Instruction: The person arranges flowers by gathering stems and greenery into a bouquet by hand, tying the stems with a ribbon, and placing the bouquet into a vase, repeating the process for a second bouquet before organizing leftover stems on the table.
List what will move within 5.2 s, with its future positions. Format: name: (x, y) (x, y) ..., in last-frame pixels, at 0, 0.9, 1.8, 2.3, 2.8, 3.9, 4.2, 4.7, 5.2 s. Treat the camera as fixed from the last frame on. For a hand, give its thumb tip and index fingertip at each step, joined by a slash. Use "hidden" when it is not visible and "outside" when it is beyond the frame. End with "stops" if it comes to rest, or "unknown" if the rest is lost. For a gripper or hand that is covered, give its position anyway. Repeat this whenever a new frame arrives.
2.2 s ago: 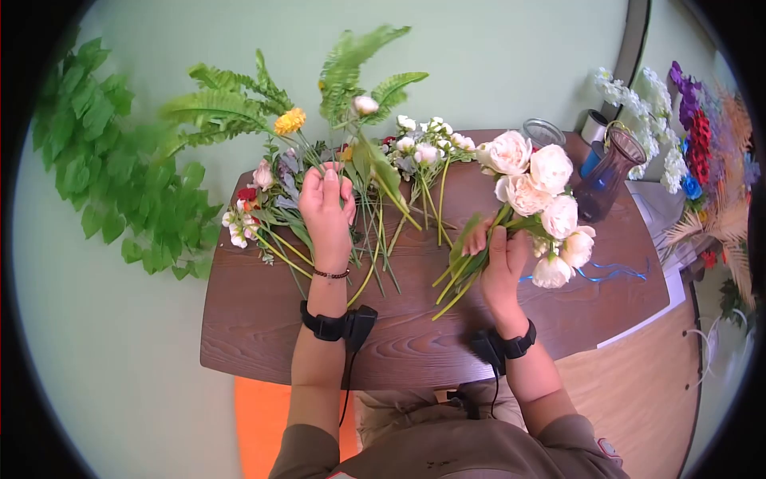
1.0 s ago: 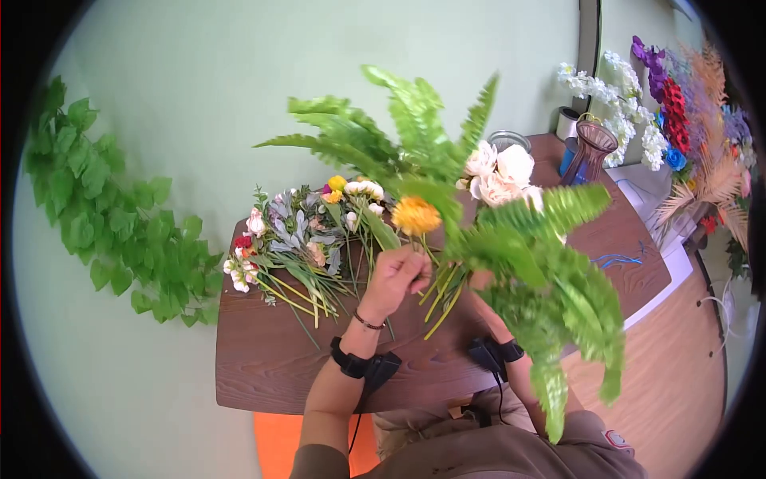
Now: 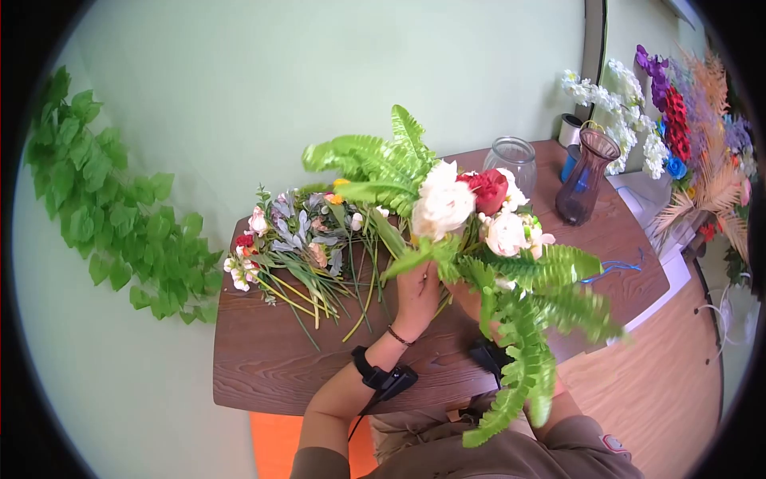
mixed bouquet with pale peonies: (473, 228) (467, 239) (453, 217) (404, 171) (416, 198) (440, 147) (458, 139) (434, 160) (433, 163)
green fern bunch with a yellow flower: (467, 239) (467, 251) (468, 224) (424, 185) (431, 192) (460, 126) (485, 107) (454, 139) (453, 145)
left hand: (435, 278)/(439, 265) (454, 299)/(449, 276) (447, 279)/(435, 243) (403, 251)/(396, 222) (400, 266)/(407, 246) (362, 250)/(349, 248) (310, 242)/(302, 242) (294, 237)/(290, 240) (279, 235)/(265, 232)
right hand: (460, 280)/(456, 267) (494, 328)/(498, 314) (438, 260)/(447, 263) (414, 247)/(404, 231) (402, 253)/(398, 238) (416, 199)/(408, 211) (435, 202)/(427, 212) (415, 219)/(410, 230) (410, 219)/(404, 227)

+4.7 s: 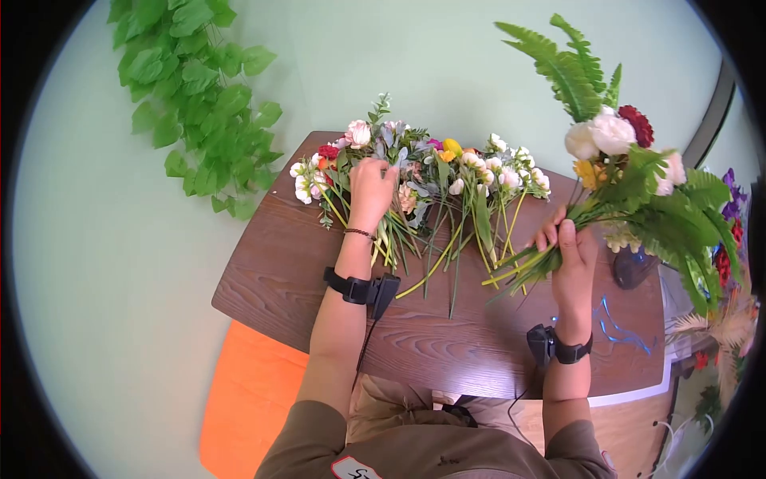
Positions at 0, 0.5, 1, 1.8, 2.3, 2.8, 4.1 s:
mixed bouquet with pale peonies: (604, 180) (593, 179) (595, 178) (604, 177) (625, 178) (614, 174) (525, 214)
green fern bunch with a yellow flower: (628, 174) (616, 175) (619, 173) (634, 177) (648, 186) (641, 187) (535, 224)
pink and lilac flower bunch with gray-green foliage: (385, 150) (389, 157) (397, 170) (388, 180) (390, 175) (392, 159) (465, 208)
small white bud on a long stem: hidden (276, 200) (254, 282) stops
left hand: (396, 171)/(387, 172) (387, 162)/(372, 153) (408, 195)/(387, 191) (325, 223)/(317, 240) (409, 206)/(396, 219) (396, 183)/(399, 195) (467, 224)/(474, 214)
right hand: (567, 218)/(551, 224) (553, 215)/(539, 218) (555, 213)/(541, 220) (566, 217)/(548, 224) (579, 217)/(564, 225) (576, 218)/(562, 224) (521, 272)/(525, 254)

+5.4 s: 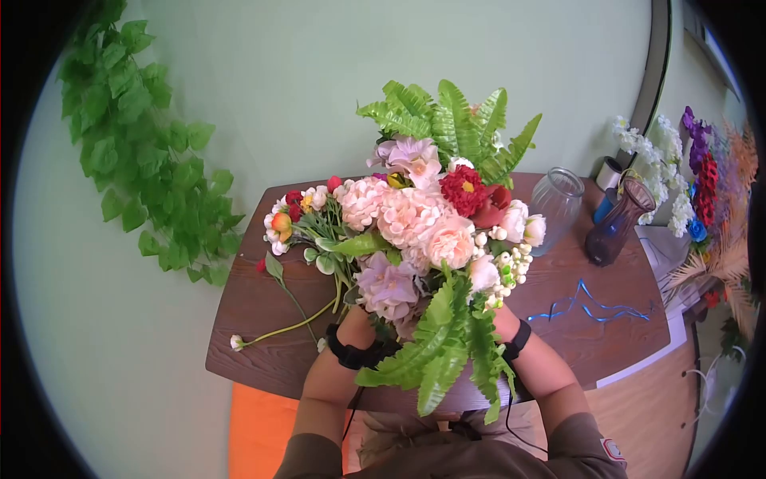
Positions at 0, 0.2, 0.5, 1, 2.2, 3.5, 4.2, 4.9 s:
mixed bouquet with pale peonies: (443, 234) (454, 221) (498, 189) (518, 179) (519, 181) (534, 173) (524, 173) (515, 172)
green fern bunch with a yellow flower: (455, 257) (470, 254) (561, 202) (583, 176) (580, 179) (601, 176) (595, 178) (581, 178)
pink and lilac flower bunch with gray-green foliage: (393, 234) (412, 220) (484, 176) (516, 160) (519, 163) (535, 155) (526, 155) (515, 160)
orange tulip: (281, 223) (281, 223) (281, 223) (281, 223) (281, 223) (279, 218) (269, 192) (242, 191)
white three-bloom peony stem: (275, 236) (275, 236) (275, 236) (275, 236) (275, 236) (272, 233) (251, 197) (229, 199)
dark red carnation sprig: (293, 204) (293, 204) (293, 204) (293, 204) (311, 189) (303, 197) stops
left hand: (431, 285)/(444, 261) (441, 282)/(452, 257) (447, 269)/(441, 243) (350, 222)/(336, 221) (335, 219)/(327, 215) (309, 222)/(310, 232) (297, 214)/(284, 208) (275, 211)/(278, 214)
right hand: (435, 273)/(429, 259) (501, 327)/(496, 316) (467, 240)/(464, 235) (475, 229)/(471, 224) (471, 230)/(463, 229) (481, 229)/(471, 228) (476, 229)/(466, 232) (462, 248)/(461, 249)

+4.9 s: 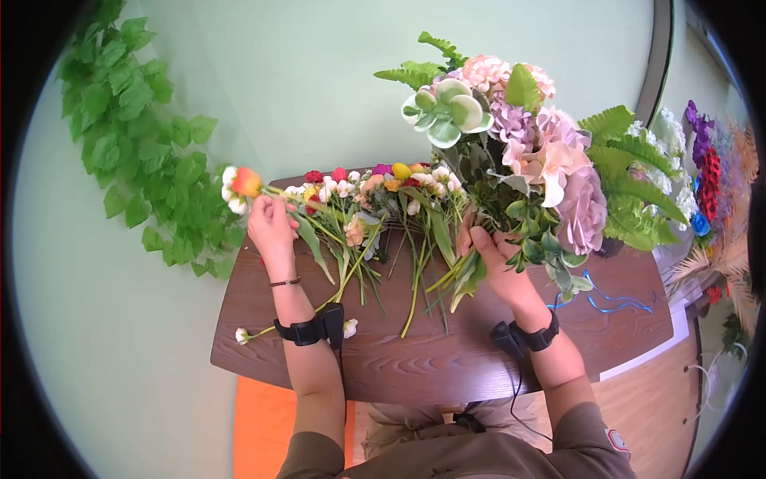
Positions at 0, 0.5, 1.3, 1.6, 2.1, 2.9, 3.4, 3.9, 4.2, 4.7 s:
mixed bouquet with pale peonies: (521, 162) (513, 162) (485, 188) (478, 206) (485, 211) (469, 233) (476, 234) (489, 225) (505, 214) (495, 218)
green fern bunch with a yellow flower: (586, 168) (581, 167) (550, 191) (546, 220) (554, 231) (532, 262) (546, 256) (551, 255) (567, 245) (554, 255)
pink and lilac flower bunch with gray-green foliage: (521, 150) (513, 150) (485, 188) (473, 213) (486, 217) (466, 246) (475, 247) (485, 232) (506, 220) (495, 227)
orange tulip: (247, 183) (285, 155) (366, 186) (360, 181) (374, 204) (368, 215) (381, 218) (372, 206) (355, 193) (306, 177)
white three-bloom peony stem: (233, 192) (267, 148) (334, 168) (333, 176) (338, 186) (321, 208) (333, 209) (327, 209) (319, 186) (362, 166)
left hand: (280, 202)/(283, 206) (318, 189)/(325, 185) (407, 226)/(402, 218) (406, 232)/(396, 213) (419, 247)/(405, 220) (405, 258)/(396, 247) (407, 257)/(393, 235) (396, 243)/(386, 223) (386, 220)/(384, 211) (345, 217)/(354, 212)
right hand: (468, 237)/(467, 238) (465, 233)/(460, 236) (444, 250)/(438, 248) (442, 244)/(435, 240) (443, 267)/(436, 263) (457, 274)/(450, 270) (449, 279)/(443, 274) (453, 263)/(447, 257) (441, 248)/(434, 242) unknown

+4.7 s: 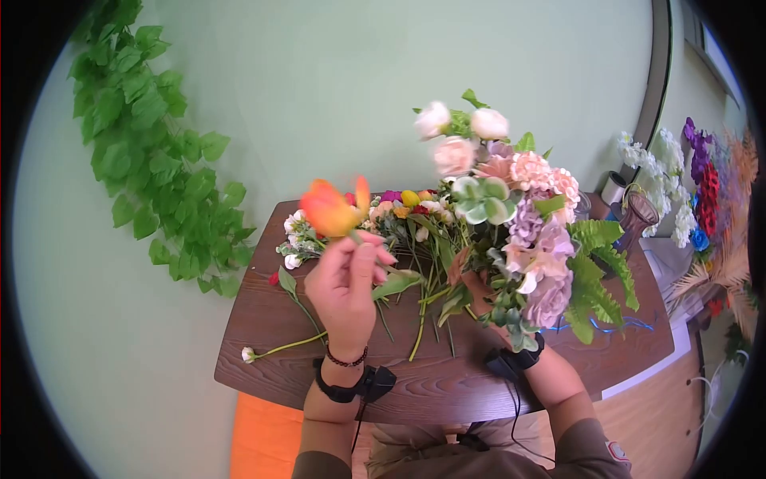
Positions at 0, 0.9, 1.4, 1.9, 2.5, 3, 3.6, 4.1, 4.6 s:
mixed bouquet with pale peonies: (503, 246) (489, 250) (485, 238) (496, 237) (538, 193) (621, 190) (624, 187) (606, 186) (563, 188)
green fern bunch with a yellow flower: (558, 279) (542, 291) (555, 276) (565, 267) (630, 223) (706, 238) (713, 226) (696, 210) (642, 216)
pink and lilac flower bunch with gray-green foliage: (502, 254) (487, 261) (485, 250) (516, 247) (562, 190) (646, 185) (652, 184) (630, 173) (568, 189)
orange tulip: (334, 208) (403, 240) (412, 272) (411, 247) (481, 140) (569, 106) (569, 104) (543, 114) (480, 142)
white three-bloom peony stem: (383, 197) (415, 179) (406, 168) (413, 163) (477, 82) hidden hidden hidden (480, 88)
yellow marigold stem: hidden hidden hidden hidden (401, 212) (401, 212) (404, 212) (409, 162) (395, 189)
left hand: (367, 247)/(376, 242) (427, 269)/(425, 261) (442, 271)/(435, 262) (429, 265)/(423, 254) (427, 247)/(424, 237) (419, 251)/(413, 260) (420, 254)/(416, 265) (422, 231)/(419, 237) (455, 244)/(457, 241)

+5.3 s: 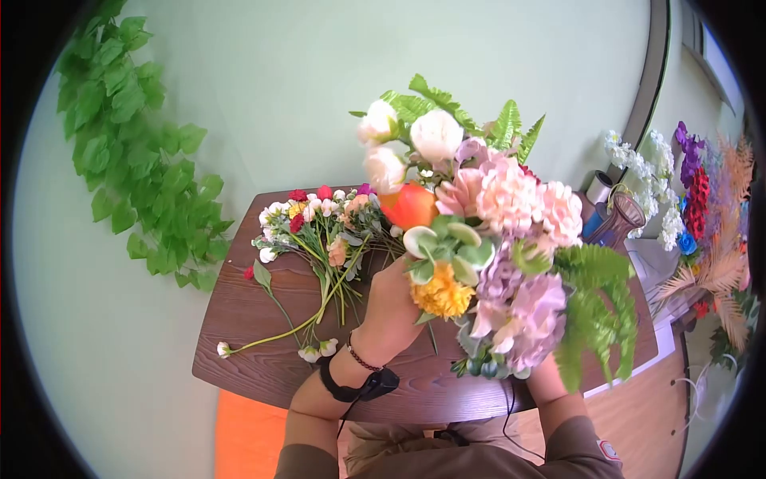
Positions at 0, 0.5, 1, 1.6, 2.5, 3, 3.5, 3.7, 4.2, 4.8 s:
mixed bouquet with pale peonies: (497, 234) (481, 239) (577, 182) (603, 180) (562, 183) (493, 224) (504, 222) (568, 197) (572, 188) (564, 178)
green fern bunch with a yellow flower: (580, 281) (569, 288) (660, 232) (683, 218) (646, 212) (593, 281) (606, 262) (650, 256) (663, 239) (653, 226)
pink and lilac flower bunch with gray-green foliage: (503, 251) (492, 256) (596, 181) (618, 176) (579, 179) (511, 241) (534, 232) (591, 217) (597, 199) (588, 183)
orange tulip: (408, 206) (399, 209) (519, 101) (542, 107) (469, 139) (434, 156) (450, 144) hidden hidden hidden
white three-bloom peony stem: (399, 141) (393, 146) (528, 68) (531, 71) (492, 72) (416, 115) (431, 106) hidden hidden hidden
yellow marigold stem: (442, 291) (429, 275) (546, 115) (564, 93) (508, 111) (428, 244) (463, 224) (554, 142) (534, 115) (529, 105)
white and blush two-bloom flower stem: (444, 208) (444, 208) (444, 208) (442, 207) (402, 191) (381, 207) (408, 193) (509, 114) (489, 101) (490, 93)
white flower stem with long leaves: (416, 229) (416, 229) (416, 229) (416, 229) (416, 229) (416, 229) (416, 229) (416, 229) (416, 229) (417, 202)
left hand: (441, 294)/(446, 268) (430, 286)/(440, 264) (408, 241)/(407, 239) (446, 235)/(438, 238) (432, 217)/(444, 218) (437, 262)/(438, 235) (438, 252)/(435, 230) (414, 213)/(417, 207) (404, 236)/(396, 234) (412, 227)/(414, 230)
right hand: (495, 274)/(497, 257) (495, 264)/(495, 247) (525, 227)/(527, 212) (544, 229)/(539, 225) (504, 247)/(503, 236) (480, 287)/(483, 271) (471, 246)/(472, 227) (494, 244)/(496, 225) (510, 242)/(507, 230) (506, 249)/(509, 236)

